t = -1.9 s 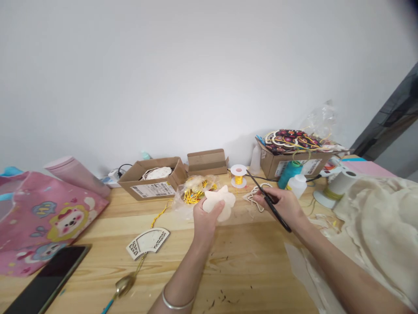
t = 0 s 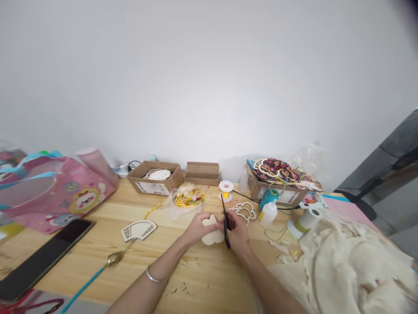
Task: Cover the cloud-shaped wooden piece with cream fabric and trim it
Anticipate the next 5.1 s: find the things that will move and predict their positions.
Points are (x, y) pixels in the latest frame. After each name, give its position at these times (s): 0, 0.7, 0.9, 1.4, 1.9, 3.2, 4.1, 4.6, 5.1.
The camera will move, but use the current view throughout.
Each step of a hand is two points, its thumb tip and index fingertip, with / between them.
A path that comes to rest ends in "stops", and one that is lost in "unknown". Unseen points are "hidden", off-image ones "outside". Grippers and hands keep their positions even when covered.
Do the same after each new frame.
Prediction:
cloud-shaped wooden piece: (212, 230) (209, 233) (212, 232) (210, 233) (211, 232) (211, 233) (215, 224) (186, 201) hidden
black scissors: (226, 222) (229, 223) (234, 222) (225, 233) (225, 234) (224, 233) (231, 226) (236, 221) (189, 263)
left hand: (221, 225)/(217, 227) (215, 222)/(217, 222) (215, 223)/(218, 223) (212, 224)/(219, 222) (214, 225)/(220, 224) (213, 223)/(221, 222) (206, 214)/(215, 216) (186, 196)/(188, 194) unknown
right hand: (218, 223)/(221, 213) (220, 221)/(220, 209) (223, 221)/(224, 206) (219, 232)/(220, 218) (218, 233)/(220, 221) (218, 230)/(220, 222) (218, 221)/(223, 214) (223, 215)/(225, 208) (194, 275)/(191, 249)

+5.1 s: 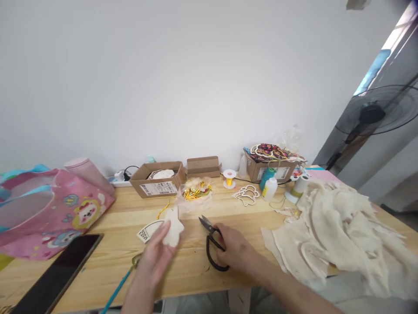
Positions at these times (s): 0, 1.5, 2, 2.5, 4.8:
black scissors: (214, 242) (205, 256) stops
thin cream fabric scrap: hidden (227, 199) (240, 206) (240, 205) hidden
right hand: (222, 251)/(212, 231) (228, 200)/(226, 196) (246, 200)/(243, 203) (239, 191)/(239, 189) (272, 238)/(262, 223)

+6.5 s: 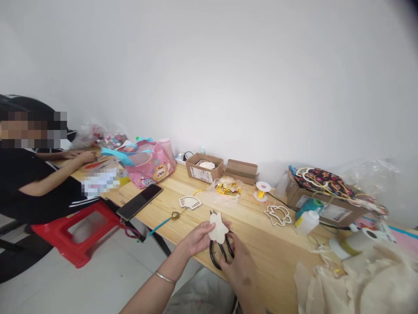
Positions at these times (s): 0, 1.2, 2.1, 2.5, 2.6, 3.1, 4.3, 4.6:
cloud-shaped wooden piece: (218, 228) (224, 212) (225, 227) (224, 224) stops
black scissors: (221, 245) (271, 248) (270, 250) (268, 249) (266, 247) (265, 244) (277, 245) (269, 234)
left hand: (216, 223)/(224, 220) (220, 214)/(221, 212) (220, 232)/(232, 215) (223, 229)/(227, 213) (223, 227)/(226, 212) (224, 225)/(224, 212) (221, 221)/(223, 214) (219, 221)/(221, 218)
right hand: (227, 254)/(227, 234) (277, 266)/(280, 250) (275, 267)/(280, 251) (274, 267)/(275, 248) (274, 266)/(274, 248) (269, 258)/(271, 242) (283, 249)/(277, 231) (276, 243)/(267, 227)

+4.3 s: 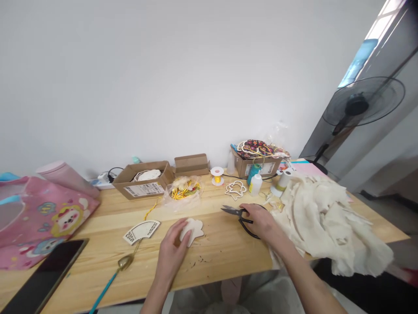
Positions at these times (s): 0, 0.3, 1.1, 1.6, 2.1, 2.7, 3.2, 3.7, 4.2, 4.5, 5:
black scissors: (244, 218) (235, 213) stops
left hand: (189, 231)/(189, 222) (187, 233)/(189, 228) (179, 226)/(178, 222) (180, 225)/(179, 221) (195, 240)/(195, 234) unknown
right hand: (249, 218)/(240, 206) (242, 217)/(232, 208) (242, 219)/(233, 214) (264, 212)/(263, 210) (299, 212)/(293, 212) (283, 229)/(275, 224) (299, 220)/(294, 218) (260, 238)/(248, 218) (268, 227)/(263, 223) (263, 260)/(249, 256) (307, 231)/(295, 222)

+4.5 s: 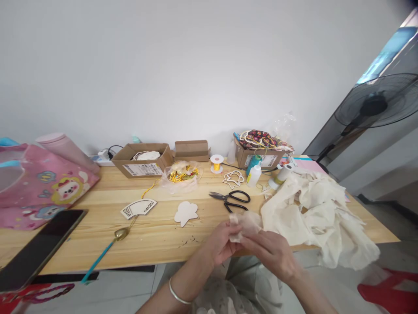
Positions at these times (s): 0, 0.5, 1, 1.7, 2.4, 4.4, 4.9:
large cream fabric: (313, 215) (314, 208) (312, 217) (312, 218) (312, 216) (358, 197) (329, 228)
left hand: (244, 223)/(249, 224) (238, 216)/(240, 208) (232, 233)/(233, 216) (227, 210)/(230, 213) (226, 213)/(228, 213) (297, 182)/(291, 184) (254, 206)/(249, 205)
right hand: (252, 245)/(239, 240) (299, 223)/(288, 214) (249, 216)/(244, 208) (229, 211)/(231, 216) (250, 196)/(245, 204) (404, 130)/(405, 145) (303, 190)/(298, 186)

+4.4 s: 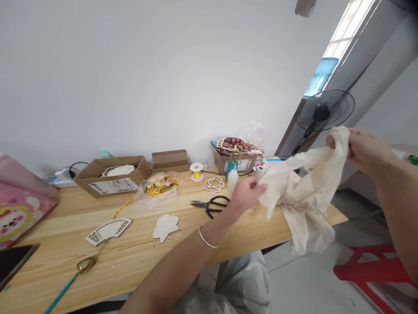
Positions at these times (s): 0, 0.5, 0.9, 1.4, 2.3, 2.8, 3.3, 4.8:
large cream fabric: (310, 189) (293, 219) (285, 215) (285, 215) (280, 213) (272, 217) (265, 217) (268, 217)
left hand: (264, 182)/(260, 185) (230, 209)/(227, 209) (192, 202)/(204, 192) (197, 212)/(200, 215) (177, 243)/(192, 229) (188, 240)/(178, 220) (167, 252)/(166, 227) (147, 227)/(153, 219)
right hand: (331, 134)/(332, 145) (271, 189)/(267, 185) (218, 202)/(216, 198) (224, 201)/(230, 193) (212, 234)/(209, 199) (201, 225)/(200, 202) (181, 222)/(179, 212) (184, 217)/(181, 207)

